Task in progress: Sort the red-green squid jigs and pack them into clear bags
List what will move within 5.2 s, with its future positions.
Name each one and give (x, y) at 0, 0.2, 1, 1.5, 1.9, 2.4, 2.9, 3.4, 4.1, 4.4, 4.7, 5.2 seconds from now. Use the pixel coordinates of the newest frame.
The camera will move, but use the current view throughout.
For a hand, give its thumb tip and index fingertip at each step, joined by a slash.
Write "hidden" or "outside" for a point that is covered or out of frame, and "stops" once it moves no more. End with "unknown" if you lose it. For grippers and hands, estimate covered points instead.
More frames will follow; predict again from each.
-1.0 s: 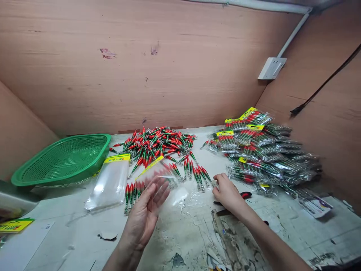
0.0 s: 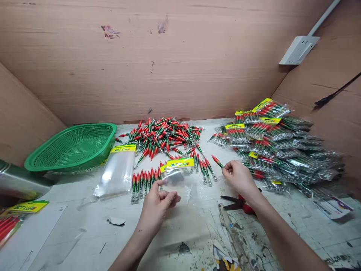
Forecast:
clear bag with yellow header: (178, 172) (170, 175) (158, 186) (163, 179) (170, 187) (175, 187) (170, 190) (171, 190) (166, 187) (167, 186) (172, 189) (170, 191)
clear bag with yellow header: hidden (176, 172) (160, 176) stops
red-green squid jig: (219, 164) (219, 167) (195, 206) (186, 199) (177, 197) (180, 199) (168, 194) (167, 193) (166, 194) (165, 194) (168, 197) (167, 197)
red-green squid jig: (210, 169) (210, 169) (210, 169) (210, 169) (210, 169) (210, 169) (210, 169) (212, 168) (205, 206) (200, 200) (182, 194) (178, 195)
left hand: (178, 191)/(170, 186) (167, 194)/(165, 201) (166, 185)/(159, 181) (180, 193)/(174, 184) (179, 191)/(176, 185) (172, 187)/(181, 186) (177, 190)/(181, 185) (169, 190)/(171, 182) (168, 186)/(173, 183) (167, 186)/(176, 184) (174, 188)/(181, 187) (174, 189)/(183, 186)
right hand: (224, 169)/(225, 172) (225, 174)/(227, 179) (207, 222)/(208, 226) (194, 205)/(189, 206) (202, 209)/(197, 202) (202, 210)/(197, 208) (195, 217)/(185, 212) (218, 176)/(219, 175) (228, 225)/(223, 216) (219, 219)/(213, 211) (198, 211)/(190, 199) (198, 211)/(189, 204)

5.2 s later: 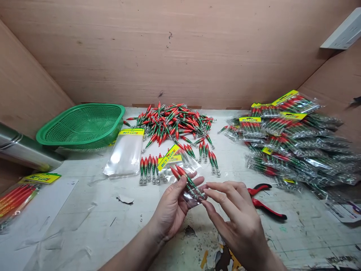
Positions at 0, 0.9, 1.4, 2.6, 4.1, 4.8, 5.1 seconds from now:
clear bag with yellow header: (180, 178) (180, 176) (181, 176) (173, 185) (180, 181) stops
red-green squid jig: (181, 183) (183, 178) (180, 177) (168, 188) (176, 190) stops
red-green squid jig: (190, 182) (191, 177) (186, 175) (172, 184) (180, 185) (177, 183) (178, 183)
red-green squid jig: (215, 163) (215, 163) (215, 163) (215, 163) (208, 192) (180, 177) (182, 178)
left hand: (186, 176)/(193, 174) (195, 180)/(195, 172) (196, 188)/(196, 172) (169, 171)/(175, 163) (179, 172)/(188, 166) (176, 172)/(183, 165) (178, 172)/(185, 165)
right hand: (211, 199)/(204, 193) (216, 191)/(207, 180) (213, 189)/(208, 185) (222, 167)/(224, 170) (220, 207)/(214, 201) (223, 166)/(223, 165) (210, 168)/(211, 164)

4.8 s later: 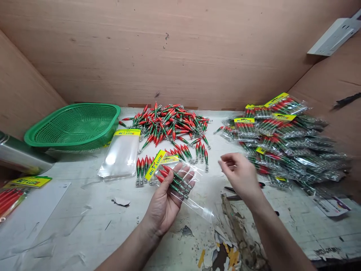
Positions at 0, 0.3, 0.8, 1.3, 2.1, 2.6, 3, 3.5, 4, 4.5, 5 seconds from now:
clear bag with yellow header: (175, 183) (176, 183) (176, 183) (178, 183) (177, 187) (180, 187) (179, 187) (179, 187) (176, 185) (180, 188) (183, 188)
red-green squid jig: (178, 178) (179, 179) (179, 179) (182, 183) (180, 184) (182, 184) (181, 183) (181, 183) (178, 182) (181, 184) (184, 186)
red-green squid jig: (206, 159) (207, 158) (215, 203) (190, 180) (183, 179) (185, 181) (185, 181) (185, 181) (181, 177) (186, 179) (189, 182)
red-green squid jig: (203, 151) (203, 151) (203, 151) (203, 151) (203, 153) (211, 154) (207, 153) (207, 152) (239, 205) (197, 184) (195, 182)
left hand: (174, 173)/(181, 166) (175, 173)/(182, 167) (175, 174)/(183, 168) (178, 175)/(186, 170) (176, 174)/(182, 168) (179, 175)/(184, 170) (179, 176)/(183, 169) (179, 176)/(184, 170) (176, 174)/(181, 168) (179, 176)/(184, 170) (181, 178)/(185, 170)
right hand: (219, 166)/(220, 165) (207, 168)/(208, 165) (241, 228)/(236, 219) (213, 203)/(204, 198) (203, 161)/(204, 159) (214, 166)/(210, 162) (215, 162)/(210, 159) (215, 157)/(208, 157) (276, 226)/(267, 209) (216, 203)/(213, 197) (214, 200)/(212, 198)

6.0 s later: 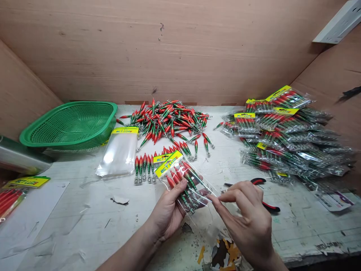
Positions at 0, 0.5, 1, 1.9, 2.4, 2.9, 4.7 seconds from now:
clear bag with yellow header: (184, 185) (208, 195) (209, 185) (211, 190) (211, 188) (210, 190) hidden
red-green squid jig: (177, 192) (200, 190) (201, 183) (203, 188) (204, 188) (203, 189) hidden
red-green squid jig: (182, 188) (205, 190) (205, 183) (207, 188) (208, 188) (207, 189) hidden
red-green squid jig: (187, 186) (209, 191) (209, 184) (211, 189) (212, 188) (211, 190) hidden
red-green squid jig: (191, 183) (214, 191) (213, 185) (216, 190) (216, 188) (215, 190) hidden
red-green squid jig: (196, 178) (220, 192) (218, 185) (220, 190) (220, 189) (219, 190) hidden
left hand: (187, 180)/(193, 175) (212, 211)/(205, 188) (208, 204)/(198, 187) (197, 217)/(206, 211) (203, 205)/(205, 212) (199, 205)/(201, 213) (124, 156)/(116, 155)
right hand: (216, 194)/(217, 199) (225, 210)/(219, 218) (203, 217)/(203, 221) (250, 230)/(237, 220) (233, 209)/(231, 217) (231, 209)/(228, 217) (240, 157)/(241, 154)

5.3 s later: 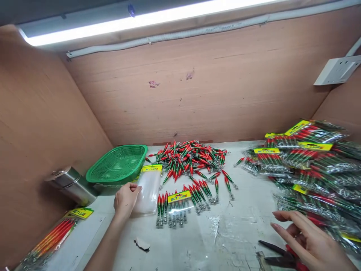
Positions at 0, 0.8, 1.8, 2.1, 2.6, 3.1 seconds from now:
clear bag with yellow header: (179, 205) hidden (180, 204) (185, 207) (182, 208) (187, 210)
red-green squid jig: (230, 178) (230, 178) (211, 217) (193, 218) stops
right hand: (273, 225)/(274, 219) (241, 193)/(242, 198) (218, 223)/(213, 225) (206, 226)/(199, 218) (213, 226)/(209, 213) (216, 225)/(211, 222)

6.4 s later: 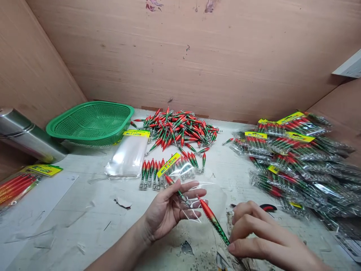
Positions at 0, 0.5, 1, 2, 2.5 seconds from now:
clear bag with yellow header: (185, 188) (186, 189) (188, 191) (177, 182) (172, 182)
red-green squid jig: (178, 190) (180, 192) (181, 195) (173, 187) (168, 185)
red-green squid jig: (214, 221) (215, 223) (213, 220) (177, 178) (172, 179)
left hand: (180, 181)/(197, 186) (182, 183)/(200, 188) (187, 186)/(204, 194) (179, 179)/(185, 169) (173, 176)/(179, 168)
right hand: (240, 263)/(227, 254) (244, 268)/(233, 260) (240, 245)/(226, 244) (221, 176)/(217, 172) (211, 172)/(206, 168)

